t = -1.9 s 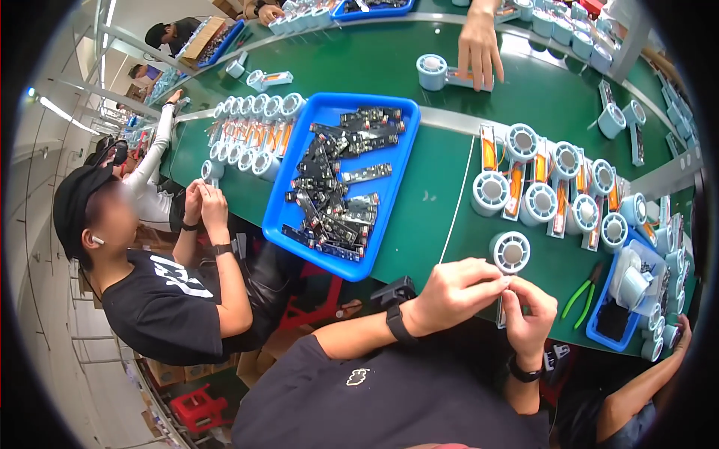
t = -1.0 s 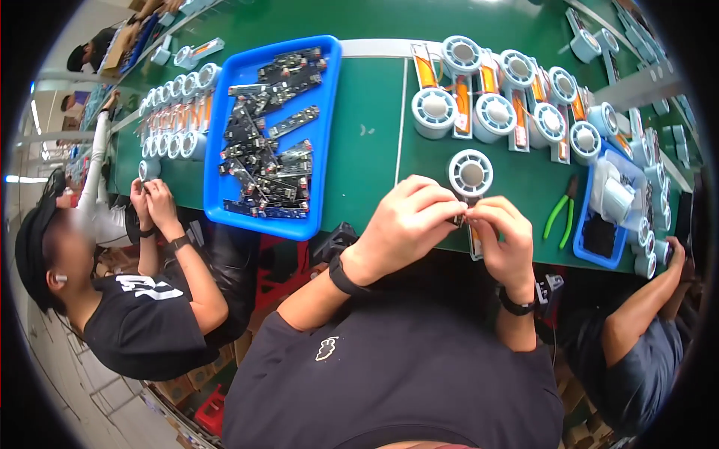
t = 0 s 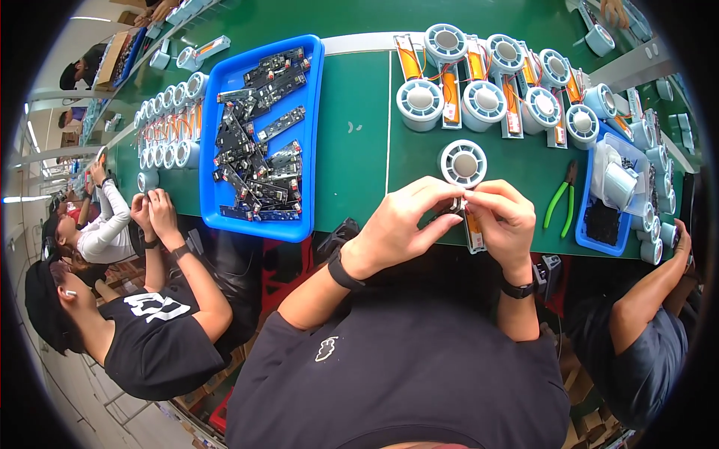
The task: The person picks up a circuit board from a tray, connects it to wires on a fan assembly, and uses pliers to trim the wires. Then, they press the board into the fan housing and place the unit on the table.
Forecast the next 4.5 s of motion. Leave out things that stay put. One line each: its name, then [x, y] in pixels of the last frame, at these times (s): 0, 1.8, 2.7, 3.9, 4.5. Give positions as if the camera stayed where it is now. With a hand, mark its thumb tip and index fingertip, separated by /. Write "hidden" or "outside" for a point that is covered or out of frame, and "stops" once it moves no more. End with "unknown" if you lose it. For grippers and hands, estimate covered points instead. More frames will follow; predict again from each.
light blue handheld fan assembly: [465, 182] [419, 247] [390, 350] [520, 278] [470, 300]
narrow black circuit board: [456, 205] [411, 266] [392, 353] [539, 261] [480, 295]
left hand: [454, 219]/[464, 189] [403, 294]/[404, 280] [380, 371]/[376, 360] [520, 279]/[528, 276] [468, 304]/[465, 302]
right hand: [468, 202]/[466, 192] [438, 255]/[440, 258] [409, 344]/[413, 347] [546, 270]/[549, 256] [471, 312]/[474, 291]

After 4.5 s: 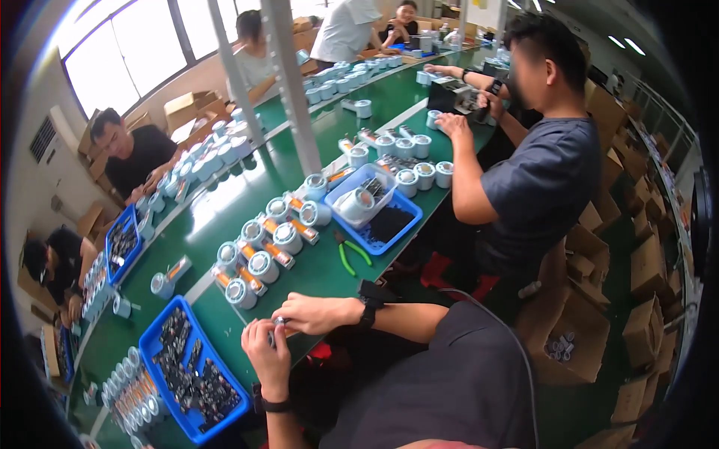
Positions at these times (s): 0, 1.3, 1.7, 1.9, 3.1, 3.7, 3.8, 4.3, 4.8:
light blue handheld fan assembly: [279, 329] [256, 381] [238, 378] [248, 379] [244, 394] [173, 345] [147, 303] stops
light blue handheld fan assembly: [169, 280] [169, 280] [169, 280] [169, 280] [169, 280] [169, 280] [169, 280] [169, 280] [190, 205]
narrow black circuit board: [280, 323] [269, 361] [261, 357] [263, 358] [264, 374] [184, 340] [154, 293] hidden hidden
left hand: [278, 330]/[274, 330] [261, 387]/[256, 383] [248, 378]/[243, 375] [253, 379]/[249, 377] [251, 392]/[247, 385] [180, 351]/[179, 351] [153, 309]/[156, 309] [197, 236]/[192, 229] [198, 231]/[190, 220]
right hand: [287, 333]/[282, 326] [269, 367]/[258, 358] [261, 363]/[249, 354] [265, 365]/[253, 354] [277, 365]/[268, 358] [259, 331]/[263, 339] [256, 331]/[259, 339] [254, 336]/[261, 343] [261, 332]/[270, 341]

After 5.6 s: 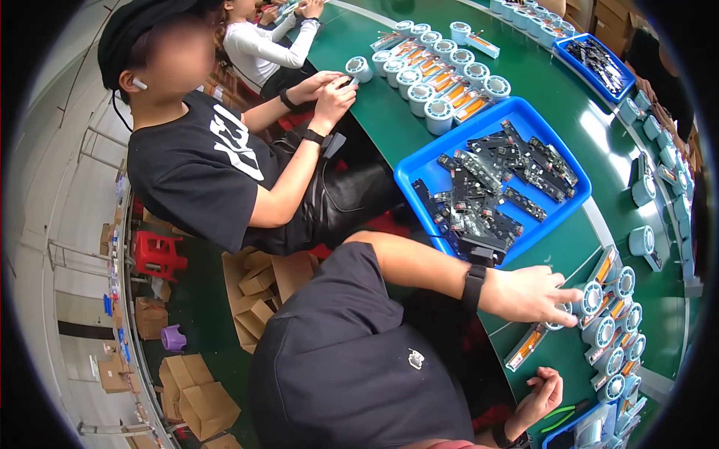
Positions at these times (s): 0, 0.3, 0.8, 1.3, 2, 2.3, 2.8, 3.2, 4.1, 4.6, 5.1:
light blue handheld fan assembly: [537, 333] [543, 318] [543, 318] [543, 318] [547, 314] [549, 316] [552, 312] [553, 330] [549, 333] [546, 329] [551, 312]
narrow black circuit board: hidden hidden hidden [506, 232] [543, 308] [549, 316] [548, 319] [545, 338] [535, 344] [528, 344] [552, 319]
left hand: [543, 319]/[559, 317] [513, 252]/[520, 218] [513, 226]/[515, 223] [505, 227]/[511, 226] [537, 314]/[558, 298] [548, 323]/[558, 309] [548, 323]/[559, 312] [544, 339]/[558, 334] [535, 359]/[548, 345] [529, 356]/[540, 346] [547, 326]/[560, 318]
right hand: [556, 375]/[541, 374] [554, 378]/[541, 375] [555, 347]/[545, 345] [533, 324]/[542, 313] [560, 326]/[565, 319] [553, 334]/[559, 325] [557, 328]/[564, 316] [554, 346]/[560, 334] [547, 350]/[552, 346] [540, 349]/[545, 348] [556, 324]/[562, 323]

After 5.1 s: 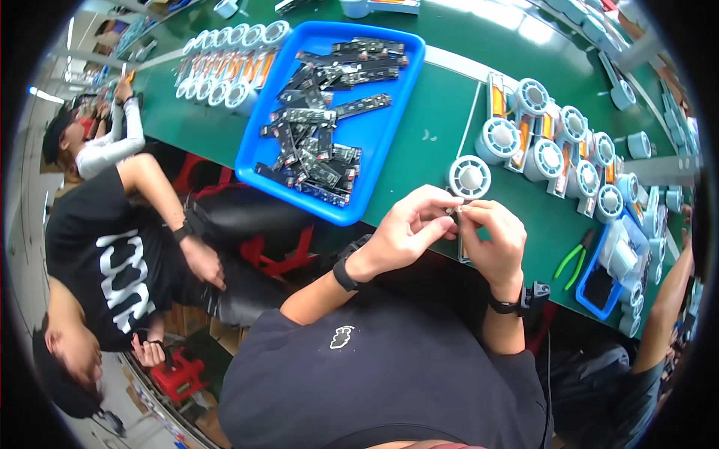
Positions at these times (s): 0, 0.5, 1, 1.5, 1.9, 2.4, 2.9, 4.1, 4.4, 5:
light blue handheld fan assembly: [469, 193] [475, 194] [494, 193] [494, 200] [489, 201] [473, 208] [421, 279] [423, 240] [469, 212] [478, 202]
narrow black circuit board: [452, 213] [455, 218] [472, 222] [477, 212] [467, 216] [456, 226] [416, 284] [408, 260] [446, 232] [453, 206]
left hand: [451, 225]/[463, 204] [454, 228]/[467, 211] [476, 236]/[489, 216] [472, 225]/[496, 199] [470, 228]/[485, 203] [458, 235]/[468, 216] [406, 300]/[403, 287] [396, 278]/[406, 266] [444, 243]/[459, 225] [458, 238]/[469, 219]
right hand: [464, 213]/[468, 209] [465, 218]/[475, 213] [492, 217]/[499, 212] [497, 210]/[499, 198] [489, 215]/[485, 210] [471, 233]/[466, 223] [431, 283]/[436, 267] [443, 253]/[444, 243] [468, 233]/[468, 226] [472, 224]/[471, 220]

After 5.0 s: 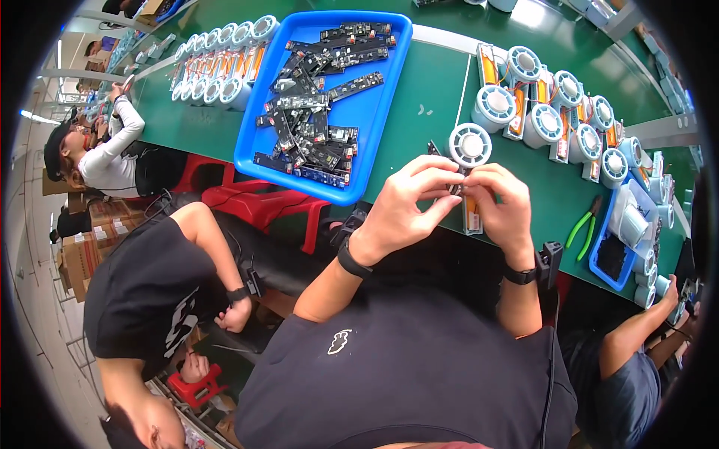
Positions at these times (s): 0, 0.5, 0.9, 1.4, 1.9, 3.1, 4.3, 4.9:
light blue handheld fan assembly: [471, 164] [470, 166] [462, 172] [452, 191] [449, 192] [472, 156] [487, 181] [485, 176]
narrow black circuit board: [445, 171] [446, 157] [433, 160] [425, 177] [420, 182] [440, 146] [509, 171] [503, 180]
left hand: [454, 202]/[463, 181] [457, 205]/[468, 195] [428, 217]/[434, 206] [401, 251]/[402, 246] [397, 254]/[394, 248] [451, 180]/[456, 165] [502, 189]/[503, 182] [502, 187]/[507, 180]
right hand: [468, 188]/[466, 183] [468, 202]/[464, 193] [438, 218]/[437, 210] [418, 240]/[415, 234] [415, 247]/[411, 240] [468, 191]/[458, 166] [521, 185]/[525, 174] [526, 200]/[523, 172]

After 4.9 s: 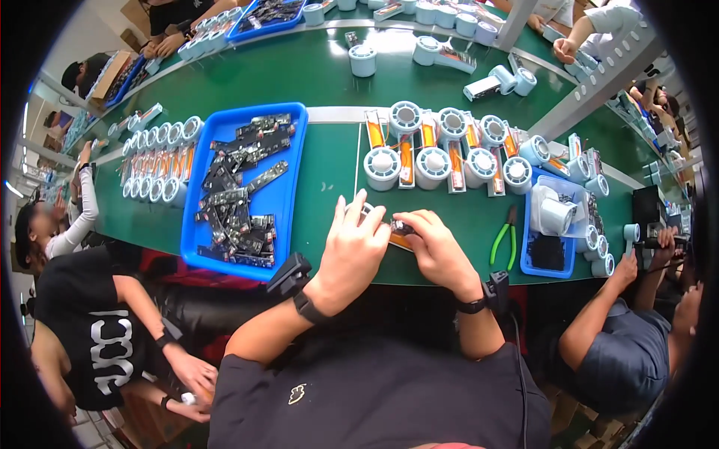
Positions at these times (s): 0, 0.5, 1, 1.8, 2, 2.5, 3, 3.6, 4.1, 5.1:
light blue handheld fan assembly: [384, 228] [374, 229] [360, 224] [332, 72] [335, 77] [335, 96] stops
light blue handheld fan assembly: [438, 53] [438, 53] [438, 53] [438, 53] [438, 53] [478, 94] [328, 246] [342, 248] [324, 243] [299, 245]
narrow black circuit board: [402, 227] [397, 240] [370, 234] [345, 64] [342, 73] [352, 92] stops
left hand: [382, 236]/[385, 230] [365, 244]/[367, 236] [348, 245]/[346, 239] [312, 83]/[309, 84] [322, 78]/[323, 75] [266, 289]/[261, 281] [322, 272]/[304, 245] [333, 235]/[352, 212] [328, 229]/[346, 209] [306, 263]/[304, 249]
right hand: [412, 241]/[401, 218] [392, 249]/[389, 230] [376, 242]/[370, 224] [487, 42]/[479, 33] [506, 41]/[507, 27] [514, 81]/[516, 71] [373, 248]/[376, 228] [353, 249]/[355, 219] [348, 236]/[350, 211] [345, 252]/[357, 252]

